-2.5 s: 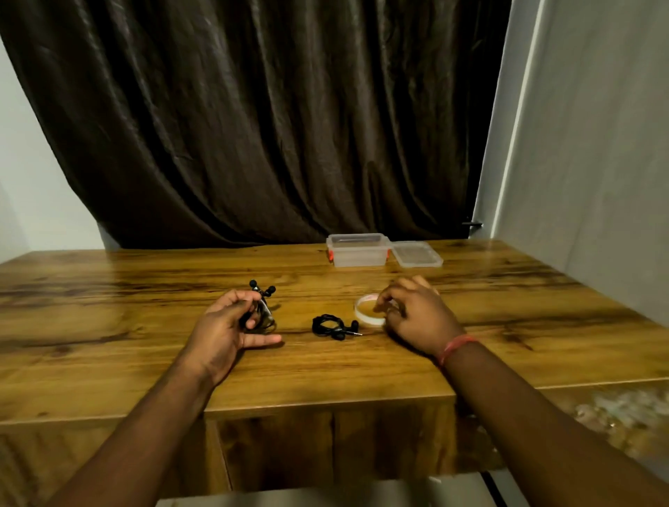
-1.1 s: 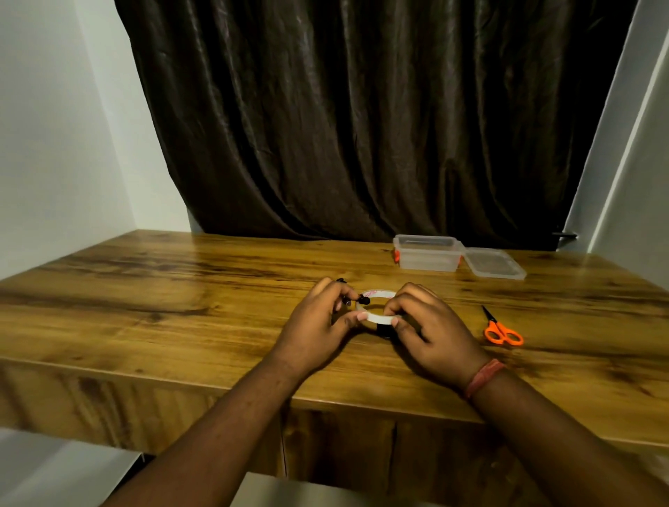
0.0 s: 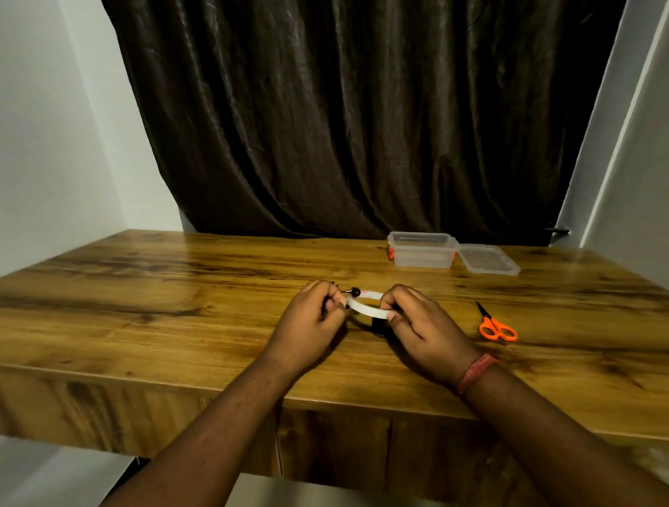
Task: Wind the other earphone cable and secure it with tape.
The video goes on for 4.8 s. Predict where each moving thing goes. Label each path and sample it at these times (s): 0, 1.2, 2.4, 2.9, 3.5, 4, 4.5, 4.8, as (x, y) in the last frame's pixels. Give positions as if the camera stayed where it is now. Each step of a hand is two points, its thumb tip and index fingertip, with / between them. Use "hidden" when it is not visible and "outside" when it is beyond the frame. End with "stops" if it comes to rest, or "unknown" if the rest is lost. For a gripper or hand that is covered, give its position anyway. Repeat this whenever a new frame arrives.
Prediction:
black earphones with silver earbuds: (348, 296) (312, 291) stops
roll of clear tape: (369, 304) (364, 301) (348, 324) (345, 328) stops
orange-handled scissors: (494, 325) (494, 325) (486, 325) (472, 341) (433, 302) (295, 355) (288, 346) (290, 340)
left hand: (340, 303)/(346, 306) (302, 278)/(311, 286) (299, 281)/(310, 287) stops
right hand: (386, 312)/(383, 315) (388, 304)/(385, 309) (490, 326)/(504, 330) (479, 341)/(495, 339) (432, 319)/(426, 314) (303, 343)/(276, 366) (296, 342)/(264, 359) (294, 338)/(269, 349)

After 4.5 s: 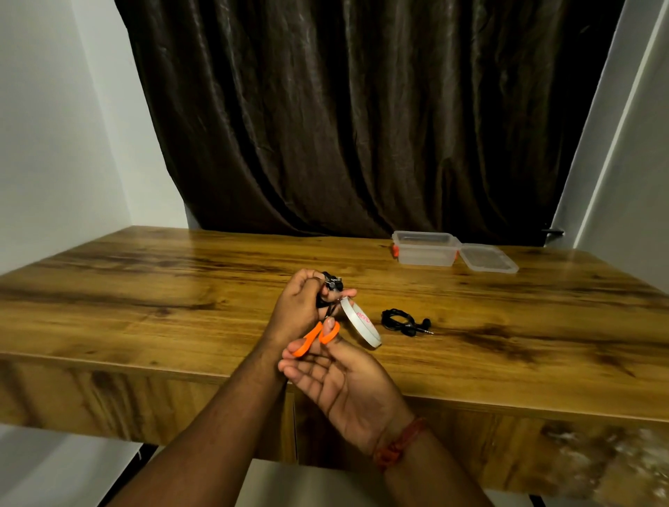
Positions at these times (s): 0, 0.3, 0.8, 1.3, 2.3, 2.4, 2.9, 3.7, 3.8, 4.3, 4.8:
black earphones with silver earbuds: (329, 290) (328, 289) (324, 286) (322, 286) (326, 285) (325, 285) (319, 284) (340, 299) (345, 302) (352, 312) (350, 307)
roll of clear tape: (362, 322) (360, 322) (352, 320) (351, 319) (354, 319) (354, 320) (400, 287) (466, 314) stops
orange-handled scissors: (320, 332) (321, 327) (322, 332) (445, 313) (509, 326) stops
left hand: (318, 279)/(325, 285) (318, 279)/(326, 282) (315, 277)/(322, 279) (311, 277)/(322, 279) (313, 275)/(324, 278) (314, 275)/(324, 277) (310, 271)/(317, 275) (333, 282)/(338, 289) (339, 286)/(344, 291) (351, 295)/(358, 299) (344, 295)/(349, 297)
right hand: (321, 331)/(288, 348) (319, 327)/(292, 339) (317, 328)/(296, 351) (440, 324)/(454, 341) (429, 302)/(442, 301) (375, 315)/(384, 307) (403, 306)/(389, 299) (386, 285)/(385, 277) (362, 296)/(361, 283) (357, 304)/(360, 305) (364, 306)/(368, 294)

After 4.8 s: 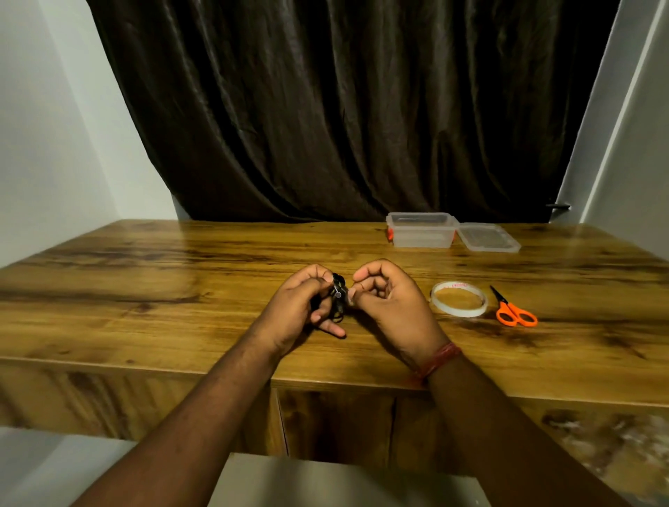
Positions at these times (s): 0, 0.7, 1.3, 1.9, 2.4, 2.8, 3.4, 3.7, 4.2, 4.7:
black earphones with silver earbuds: (336, 296) (333, 293) (339, 303) (337, 295) (342, 300) (347, 304) (345, 304) (344, 306) (341, 304) (351, 301)
left hand: (329, 283)/(334, 285) (323, 278)/(327, 280) (340, 289)/(342, 294) (336, 281)/(346, 283) (336, 285)/(340, 284) (339, 289)/(341, 291) (342, 291)/(343, 293) (343, 291)/(341, 292) (335, 285)/(335, 291) (334, 286)/(333, 281)
right hand: (350, 294)/(352, 281) (366, 281)/(358, 284) (342, 295)/(345, 298) (344, 296)/(349, 298) (356, 292)/(361, 295) (368, 291)/(362, 289) (355, 290)/(348, 285) (353, 291)/(347, 289) (344, 302)/(341, 296) (346, 306)/(338, 283)

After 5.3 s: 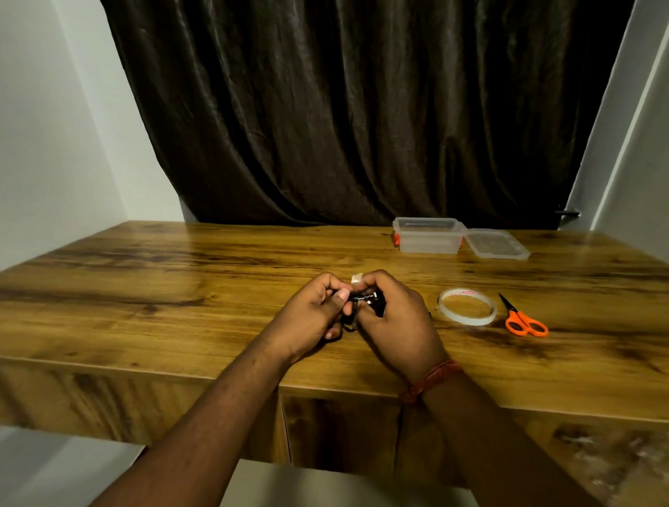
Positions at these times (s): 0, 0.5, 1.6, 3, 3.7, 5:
left hand: (345, 290)/(351, 296) (349, 292)/(352, 300) (351, 299)/(349, 307) (347, 291)/(344, 295) (341, 285)/(337, 287) (356, 301)/(347, 295)
right hand: (360, 305)/(354, 290) (365, 302)/(365, 285) (362, 301)/(359, 276) (356, 302)/(348, 284) (336, 319)/(349, 275) (363, 295)/(358, 287)

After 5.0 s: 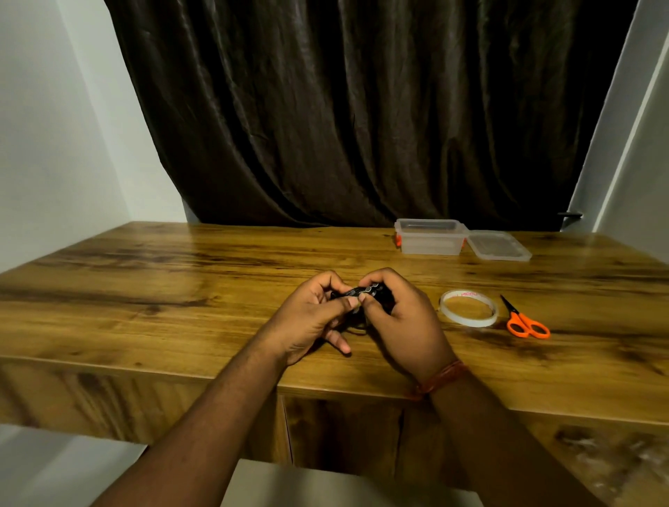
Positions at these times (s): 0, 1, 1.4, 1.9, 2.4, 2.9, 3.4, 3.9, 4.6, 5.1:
black earphones with silver earbuds: (366, 301) (366, 300) (376, 318) (380, 320) (370, 317) (366, 321) (351, 322) (347, 310) stops
left hand: (358, 302)/(349, 296) (353, 294)/(352, 296) (367, 307)/(366, 312) (371, 312)/(367, 312) (368, 300)/(365, 304) (361, 297)/(366, 298) (349, 297)/(352, 301) (343, 287)/(352, 290) (330, 285)/(332, 280) (325, 293)/(332, 296)
right hand: (364, 296)/(360, 288) (362, 300)/(362, 287) (373, 290)/(370, 286) (378, 294)/(374, 289) (379, 290)/(378, 280) (371, 294)/(367, 284) (359, 304)/(347, 292) (350, 303)/(342, 288) (401, 294)/(382, 277) (408, 291)/(391, 277)

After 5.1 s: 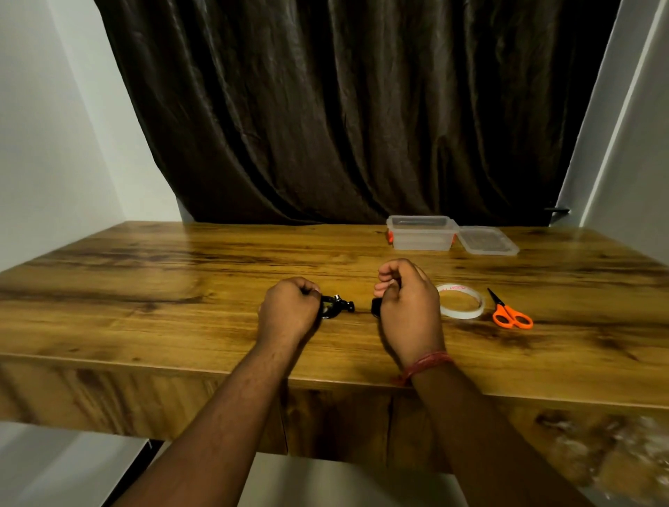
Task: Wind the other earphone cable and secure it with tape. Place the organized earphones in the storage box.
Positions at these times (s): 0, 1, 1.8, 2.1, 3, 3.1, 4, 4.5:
black earphones with silver earbuds: (334, 306) (334, 306) (334, 306) (334, 306) (342, 305) (341, 306) (393, 233) (418, 208)
left hand: (317, 288)/(324, 291) (324, 281)/(318, 270) (327, 252)/(308, 223) (321, 292)/(315, 274) (336, 286)/(324, 299) (338, 296)/(325, 300) (387, 233)/(383, 232) (398, 212)/(402, 216)
right hand: (397, 285)/(380, 271) (417, 280)/(411, 267) (430, 236)/(454, 212) (420, 272)/(435, 247) (399, 301)/(396, 303) (398, 300)/(394, 299) (407, 223)/(406, 218) (432, 213)/(425, 203)

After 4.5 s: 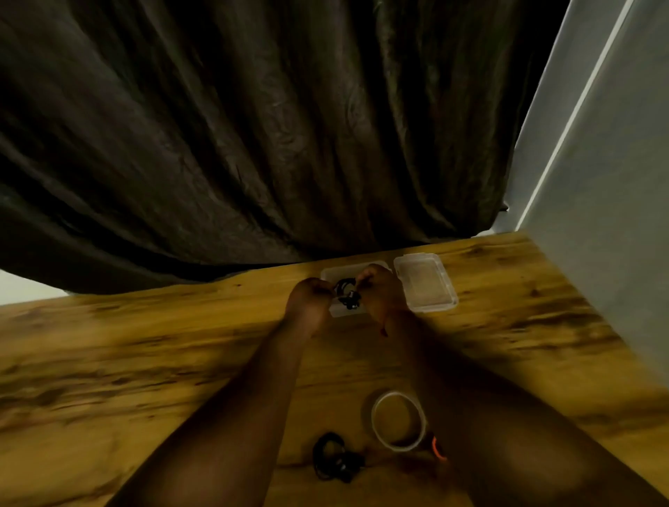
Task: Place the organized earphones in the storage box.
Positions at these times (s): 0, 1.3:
coiled all-black earphones: (337, 458) (320, 460)
left hand: (328, 291)/(333, 294) (317, 457)/(327, 409)
right hand: (366, 289)/(357, 286) (315, 443)/(300, 414)

